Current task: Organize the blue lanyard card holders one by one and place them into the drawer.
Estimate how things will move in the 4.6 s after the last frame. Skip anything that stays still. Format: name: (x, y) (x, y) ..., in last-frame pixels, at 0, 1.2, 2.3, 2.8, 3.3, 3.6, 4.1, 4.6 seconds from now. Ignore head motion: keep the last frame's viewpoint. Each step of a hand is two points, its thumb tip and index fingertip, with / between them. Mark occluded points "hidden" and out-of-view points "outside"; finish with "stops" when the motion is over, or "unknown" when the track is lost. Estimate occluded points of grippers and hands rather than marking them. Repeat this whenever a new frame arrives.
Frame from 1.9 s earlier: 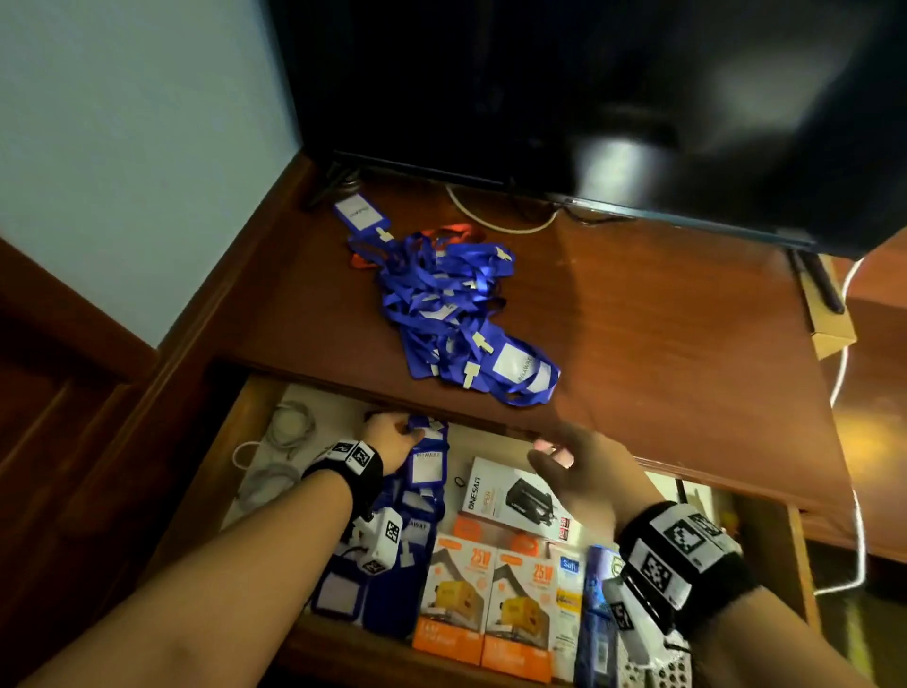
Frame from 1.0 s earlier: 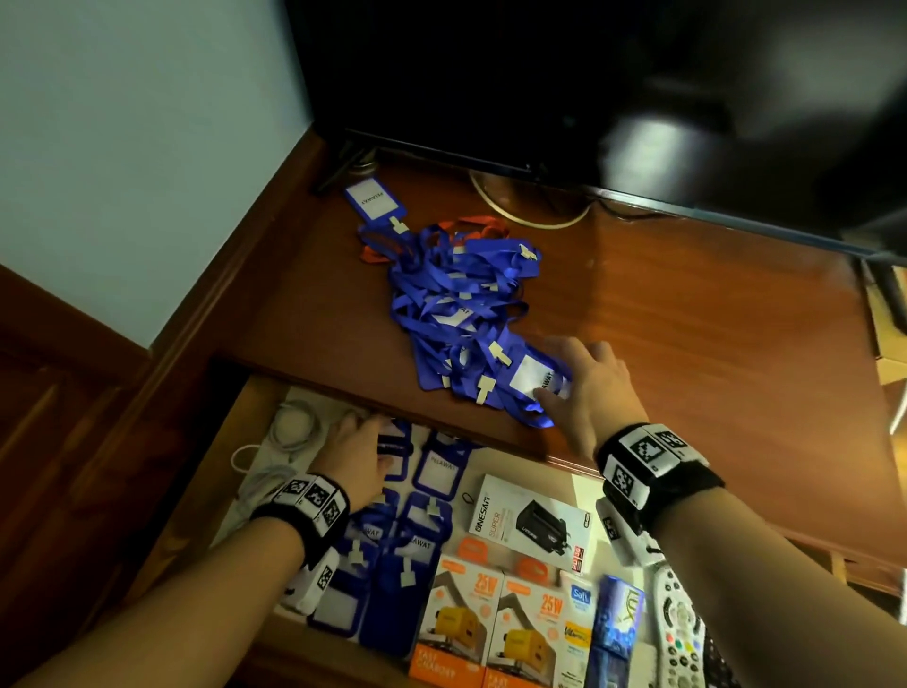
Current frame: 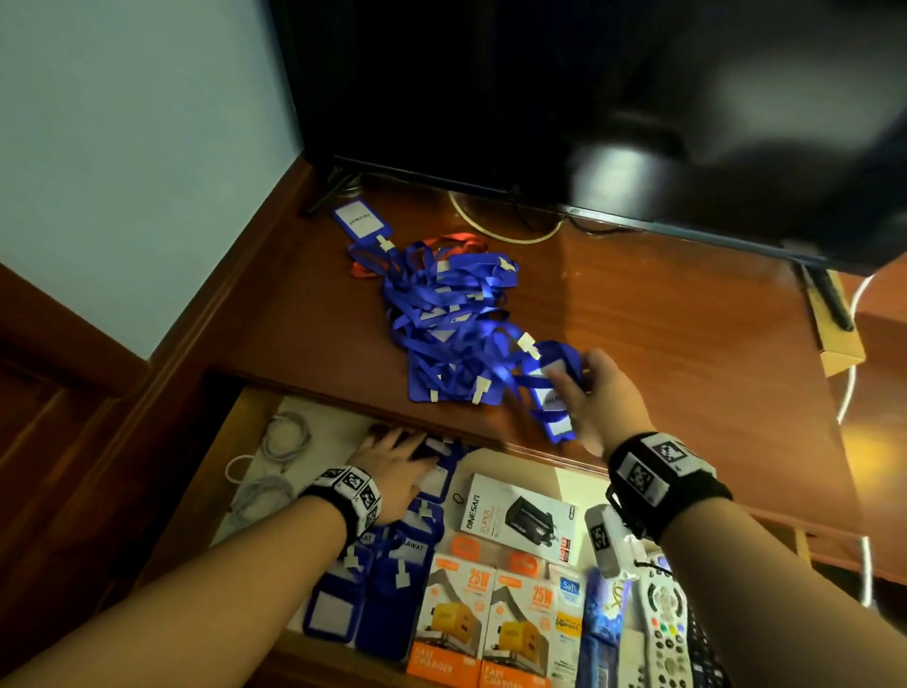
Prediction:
blue lanyard card holder: (553, 397) (678, 293) hidden outside outside (665, 362) (521, 354) (443, 488)
left hand: (417, 483)/(437, 449) (448, 478)/(419, 488) (839, 81)/outside unknown
right hand: (550, 367)/(568, 380) (685, 252)/(698, 229) unknown

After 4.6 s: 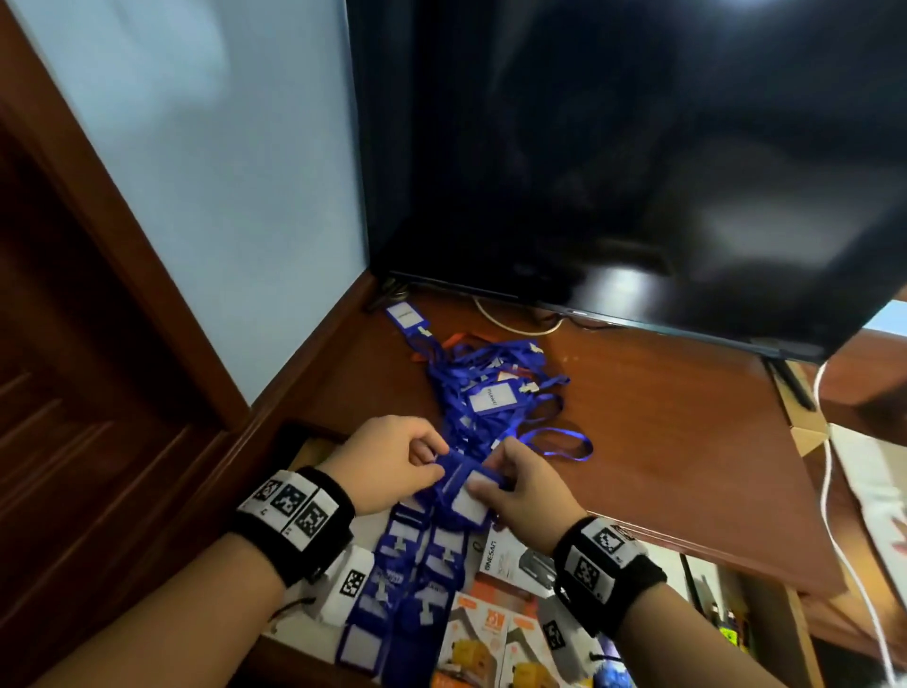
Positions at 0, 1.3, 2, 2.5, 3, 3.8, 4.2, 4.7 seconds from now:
blue lanyard card holder: (468, 491) (401, 500) (418, 504) (416, 508) (417, 504) (416, 481) stops
blue lanyard card holder: (495, 397) (495, 397) (495, 397) (495, 397) (488, 402) (548, 388) (561, 385) (673, 326)
left hand: (444, 469)/(447, 454) (402, 477)/(395, 484) (402, 473)/(400, 462) (420, 480)/(395, 466) (423, 491)/(414, 487) (417, 497)/(416, 489) (504, 462)/(502, 391) (529, 339)/(528, 367)
right hand: (469, 481)/(491, 478) (476, 576)/(476, 568) (512, 468)/(509, 469) (505, 434)/(508, 408) (489, 414)/(498, 382) (542, 391)/(550, 391) (553, 394)/(577, 381) (685, 328)/(701, 326)

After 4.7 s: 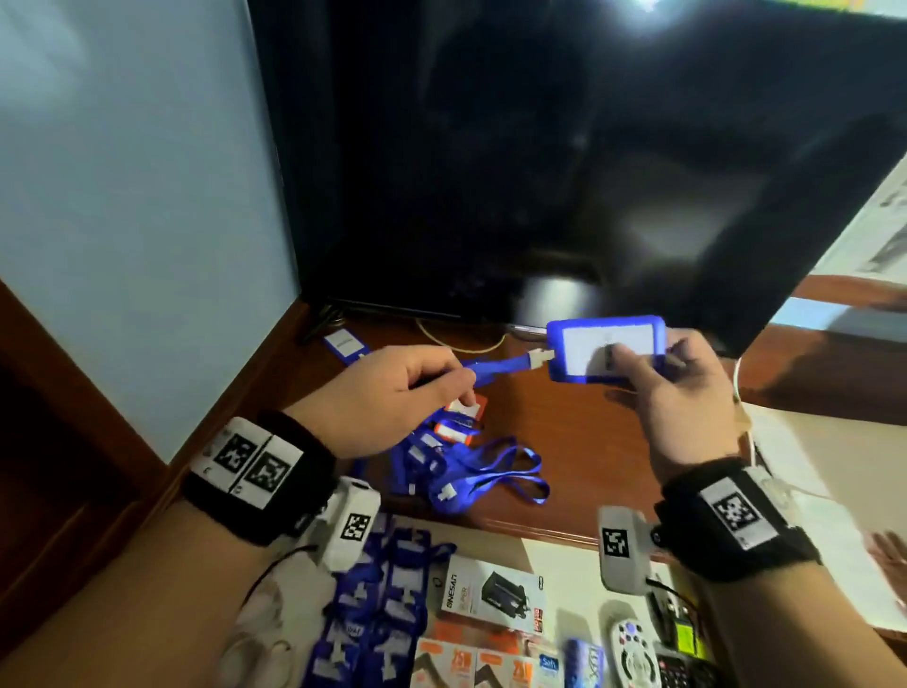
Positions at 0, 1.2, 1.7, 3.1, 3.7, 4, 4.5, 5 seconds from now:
blue lanyard card holder: (607, 349) (460, 429) (387, 575) (392, 592) (409, 549) (410, 545) stops
wooden drawer: (468, 624) (468, 624) (468, 624) (468, 624) (457, 629) (447, 637) (448, 640) (443, 645)
left hand: (468, 375)/(470, 404) (418, 431)/(402, 450) (393, 499)/(373, 505) (383, 591)/(388, 588) outside outside outside outside
right hand: (617, 348)/(632, 346) (475, 453)/(488, 444) (395, 579)/(412, 567) (397, 586)/(396, 586) (412, 533)/(422, 534) (429, 523)/(434, 520) stops

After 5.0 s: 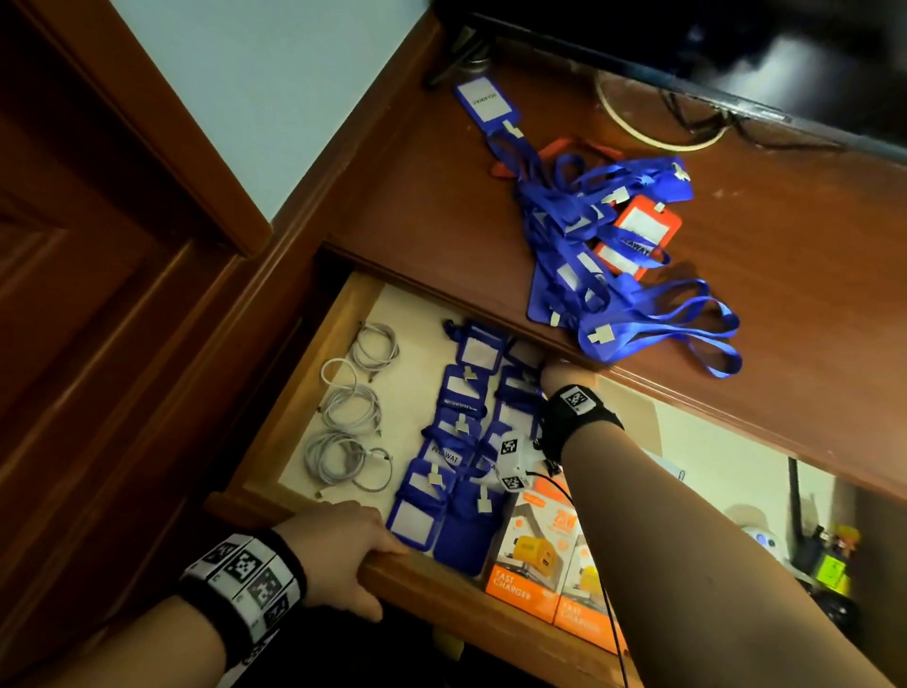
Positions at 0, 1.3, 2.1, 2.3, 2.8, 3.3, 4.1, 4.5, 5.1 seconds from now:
blue lanyard card holder: (480, 350) (480, 350) (483, 365) stops
blue lanyard card holder: hidden hidden hidden hidden hidden hidden (825, 259) outside outside
wooden drawer: (550, 482) (579, 482) stops
left hand: (391, 607)/(418, 545) (468, 428)/(475, 384) (466, 417)/(468, 390) (466, 413)/(470, 364) (442, 429)/(442, 400) (447, 401)/(451, 376) (489, 408)/(474, 381) (783, 209)/(795, 45) outside
right hand: (553, 363)/(555, 362) (491, 419)/(506, 396) (593, 273)/(640, 268) (563, 309)/(613, 270) (575, 304)/(598, 259) (618, 263)/(626, 249) (858, 179)/(822, 217) outside outside

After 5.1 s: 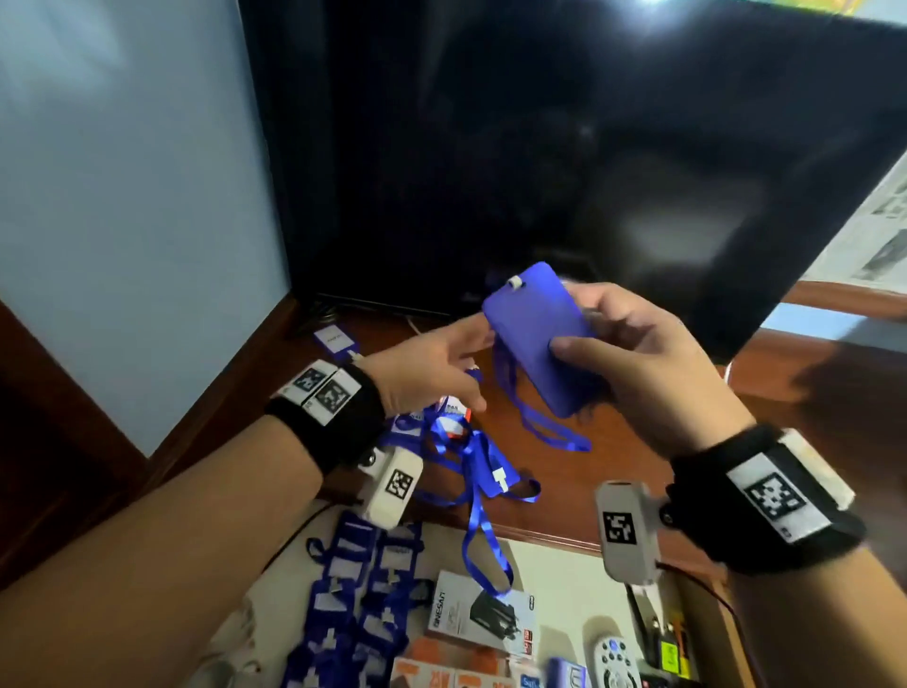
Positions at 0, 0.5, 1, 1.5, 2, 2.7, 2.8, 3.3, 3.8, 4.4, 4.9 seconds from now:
blue lanyard card holder: (544, 338) (496, 438) (441, 393) (322, 634) (370, 614) (317, 537) (303, 552) (290, 558) outside outside outside
blue lanyard card holder: (492, 465) (492, 465) (492, 465) (492, 465) (492, 465) (492, 465) (492, 465) (492, 465) (495, 465) (499, 466) (524, 451)
left hand: (488, 412)/(531, 329) (403, 355)/(399, 380) (387, 531)/(433, 492) (351, 424)/(331, 446) (372, 533)/(357, 562) (304, 527)/(325, 529) (300, 525)/(327, 527) (319, 523)/(333, 538) (302, 680)/(287, 683) (305, 687)/(298, 665) (303, 619)/(303, 611)
right hand: (558, 344)/(549, 305) (521, 441)/(508, 412) (486, 395)/(505, 367) (398, 581)/(400, 549) (419, 567)/(410, 553) (359, 533)/(385, 533) (342, 560)/(359, 557) (338, 639)/(322, 565) (448, 501)/(451, 474) (495, 490)/(520, 497) (532, 455)/(535, 448)

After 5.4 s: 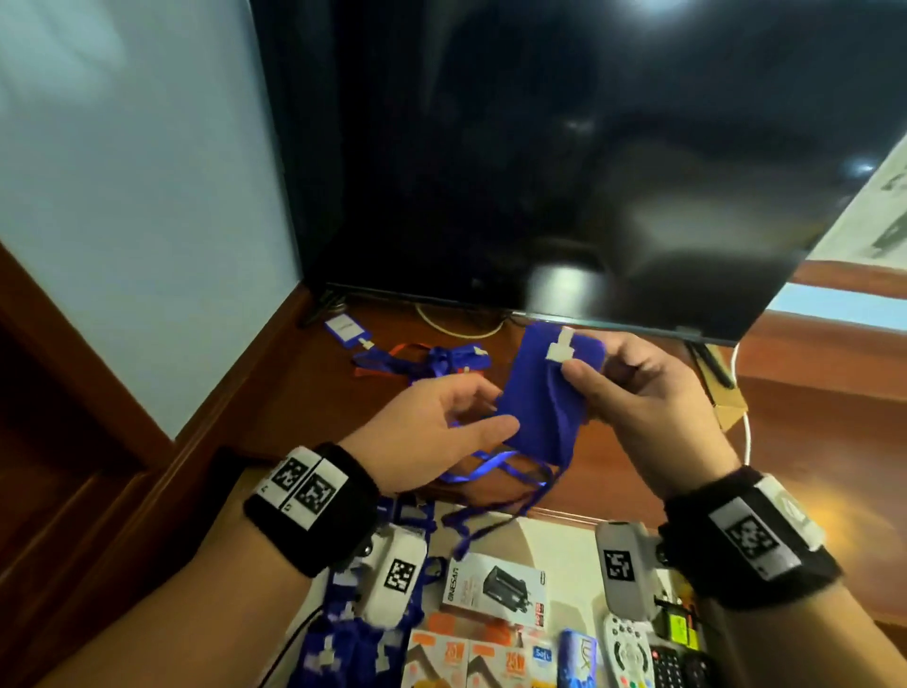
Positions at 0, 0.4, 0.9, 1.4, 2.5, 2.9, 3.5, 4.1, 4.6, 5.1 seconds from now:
blue lanyard card holder: (550, 392) (558, 389) (543, 467) (499, 465) (485, 502) (590, 361) (428, 519) (378, 588) (371, 662) (361, 657)
left hand: (515, 421)/(511, 406) (556, 467)/(565, 458) (472, 368)/(474, 394) (541, 451)/(515, 470) (467, 332)/(447, 348) (483, 456)/(483, 471) (418, 466)/(406, 473) (369, 580)/(378, 567) (365, 648)/(368, 625) (362, 626)/(359, 608)
right hand: (571, 370)/(565, 352) (564, 367)/(559, 362) (541, 457)/(527, 419) (497, 472)/(486, 444) (504, 500)/(506, 487) (587, 375)/(610, 391) (451, 528)/(475, 523) (389, 605)/(401, 616) (439, 473)/(448, 475) (403, 502)/(394, 454)

